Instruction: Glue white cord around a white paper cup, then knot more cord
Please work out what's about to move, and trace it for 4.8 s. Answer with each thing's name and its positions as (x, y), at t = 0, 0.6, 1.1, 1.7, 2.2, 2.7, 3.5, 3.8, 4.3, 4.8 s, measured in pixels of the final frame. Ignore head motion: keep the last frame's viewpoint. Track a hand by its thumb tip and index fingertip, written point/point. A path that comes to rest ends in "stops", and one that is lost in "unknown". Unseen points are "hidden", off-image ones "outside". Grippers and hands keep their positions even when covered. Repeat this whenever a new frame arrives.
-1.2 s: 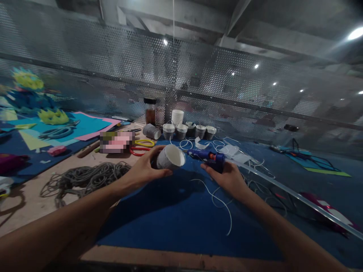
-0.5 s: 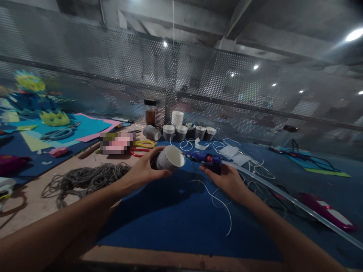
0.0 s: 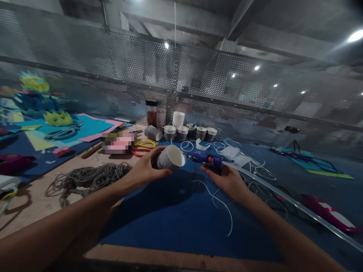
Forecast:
left hand: (173, 172)/(171, 150) (172, 170)/(171, 149) (171, 170)/(170, 148) (171, 169)/(169, 147) (170, 168)/(168, 147) (170, 168)/(167, 146) (168, 167)/(167, 145) stops
right hand: (204, 168)/(205, 163) (204, 168)/(205, 165) (204, 169)/(205, 166) (204, 170)/(204, 166) (204, 170)/(204, 167) (203, 170)/(204, 170) stops

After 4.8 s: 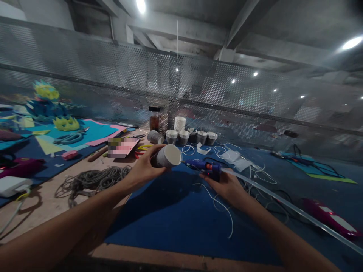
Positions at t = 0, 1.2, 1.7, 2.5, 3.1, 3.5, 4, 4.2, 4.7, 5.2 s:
white paper cup with grey wrap: (168, 156) (171, 159) (170, 157) (168, 159) (169, 161) (170, 163) stops
blue hot glue gun: (205, 166) (208, 164) (206, 166) (203, 171) (204, 167) (212, 160) (211, 160) (211, 160) (210, 163) (209, 165)
left hand: (170, 168)/(168, 148) (172, 172)/(171, 150) (171, 169)/(169, 148) (173, 172)/(169, 149) (175, 176)/(171, 151) (174, 180)/(174, 155) (173, 184)/(176, 157) stops
right hand: (203, 176)/(203, 175) (204, 173)/(205, 172) (203, 175)/(204, 172) (201, 181)/(204, 181) (202, 178)/(203, 176) (203, 169)/(210, 184) (203, 168)/(204, 178) (203, 168)/(205, 180) (201, 172)/(211, 188) (200, 175)/(203, 179)

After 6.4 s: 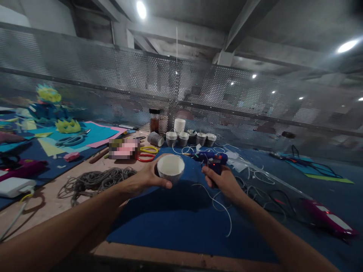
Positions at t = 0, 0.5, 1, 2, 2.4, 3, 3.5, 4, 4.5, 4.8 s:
blue hot glue gun: (212, 159) (209, 162) (208, 161) (209, 165) (208, 166) (213, 159) (210, 160) (210, 163) stops
right hand: (203, 167)/(205, 179) (201, 169)/(201, 178) (201, 170)/(201, 179) (200, 176)/(208, 186) (200, 177)/(204, 182) (204, 169)/(207, 181) (202, 169)/(203, 179) (200, 171)/(207, 186) stops

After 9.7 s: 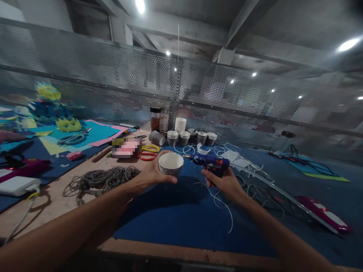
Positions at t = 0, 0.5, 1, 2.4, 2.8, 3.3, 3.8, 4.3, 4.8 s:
white paper cup with grey wrap: (171, 165) (171, 164) (172, 164) (176, 166) stops
blue hot glue gun: (213, 163) (209, 166) (210, 167) (209, 169) (207, 171) stops
left hand: (178, 180)/(177, 156) (177, 179)/(177, 156) (178, 180)/(176, 155) (181, 179)/(179, 159) (184, 184)/(183, 161) (182, 184)/(181, 160) (182, 185)/(180, 160) (181, 183)/(179, 159) (182, 181)/(179, 158)
right hand: (202, 171)/(205, 180) (200, 172)/(206, 183) (201, 175)/(208, 186) (203, 176)/(208, 177) (204, 178)/(209, 181) stops

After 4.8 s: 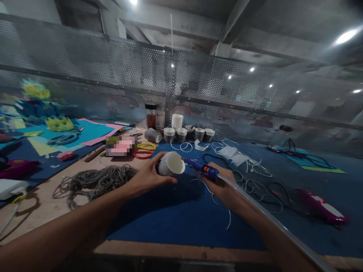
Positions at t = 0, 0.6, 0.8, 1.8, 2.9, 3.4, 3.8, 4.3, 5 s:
blue hot glue gun: (203, 168) (203, 168) (203, 169) (203, 169) (203, 170) (202, 170) (203, 169) (210, 161) (210, 160)
left hand: (177, 179)/(174, 156) (177, 179)/(173, 155) (177, 181)/(174, 156) (175, 177)/(172, 152) (174, 174)/(169, 150) (174, 172)/(169, 149) (174, 172)/(168, 149) (174, 177)/(173, 154) (173, 180)/(175, 155)
right hand: (202, 175)/(208, 180) (203, 175)/(208, 180) (203, 175)/(208, 180) (203, 176)/(210, 181) (204, 176)/(211, 182) (203, 177)/(210, 182) (201, 177)/(207, 180) (201, 168)/(204, 179) (202, 165)/(203, 179)

